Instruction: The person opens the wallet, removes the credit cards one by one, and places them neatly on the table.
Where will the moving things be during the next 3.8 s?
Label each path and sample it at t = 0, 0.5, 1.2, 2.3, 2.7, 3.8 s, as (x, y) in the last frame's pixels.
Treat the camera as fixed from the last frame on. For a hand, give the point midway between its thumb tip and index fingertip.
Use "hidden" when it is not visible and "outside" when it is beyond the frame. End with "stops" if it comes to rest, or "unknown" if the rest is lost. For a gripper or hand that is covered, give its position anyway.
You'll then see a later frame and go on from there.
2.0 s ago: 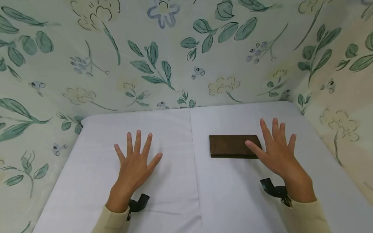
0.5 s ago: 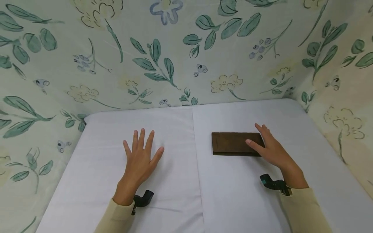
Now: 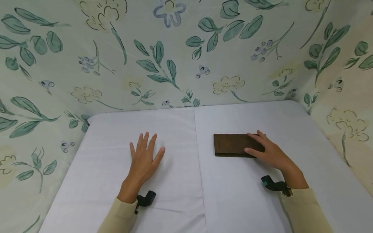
brown leather wallet: (239, 145) (235, 147) (219, 154) (197, 161) (192, 162) (188, 165)
right hand: (251, 142) (245, 147) (230, 156) (209, 162) (204, 164) (209, 167)

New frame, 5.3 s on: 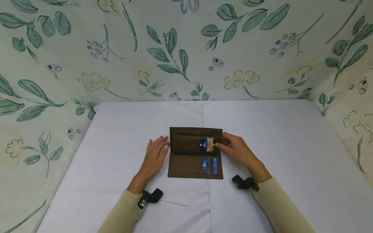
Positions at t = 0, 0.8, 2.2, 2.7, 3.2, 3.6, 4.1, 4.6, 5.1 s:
left hand: (171, 145) (175, 149) (180, 153) (181, 153) stops

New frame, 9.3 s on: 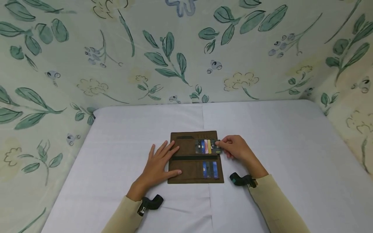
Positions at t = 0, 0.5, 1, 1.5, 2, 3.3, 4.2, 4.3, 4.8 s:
right hand: (221, 146) (222, 145) (224, 145) (224, 145) (225, 145) (228, 146) (230, 145) (230, 145) (233, 147)

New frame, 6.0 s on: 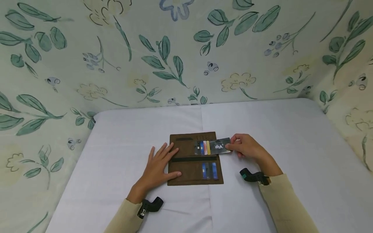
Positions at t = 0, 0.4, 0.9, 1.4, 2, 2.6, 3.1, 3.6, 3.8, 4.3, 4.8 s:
black VIP card: (221, 146) (223, 143) (228, 135) (231, 130) (230, 129) (228, 128) (227, 127) stops
right hand: (231, 147) (235, 144) (240, 136) (244, 131) (243, 128) (241, 130) (241, 127) stops

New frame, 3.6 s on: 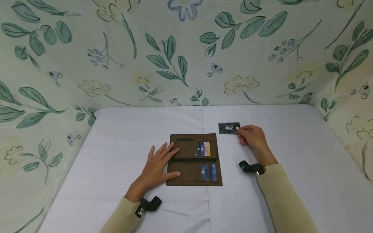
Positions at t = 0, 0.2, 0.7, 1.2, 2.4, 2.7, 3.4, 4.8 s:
right hand: (244, 130) (243, 130) (243, 130) (244, 129) (242, 129) (234, 130) (220, 138) (215, 143)

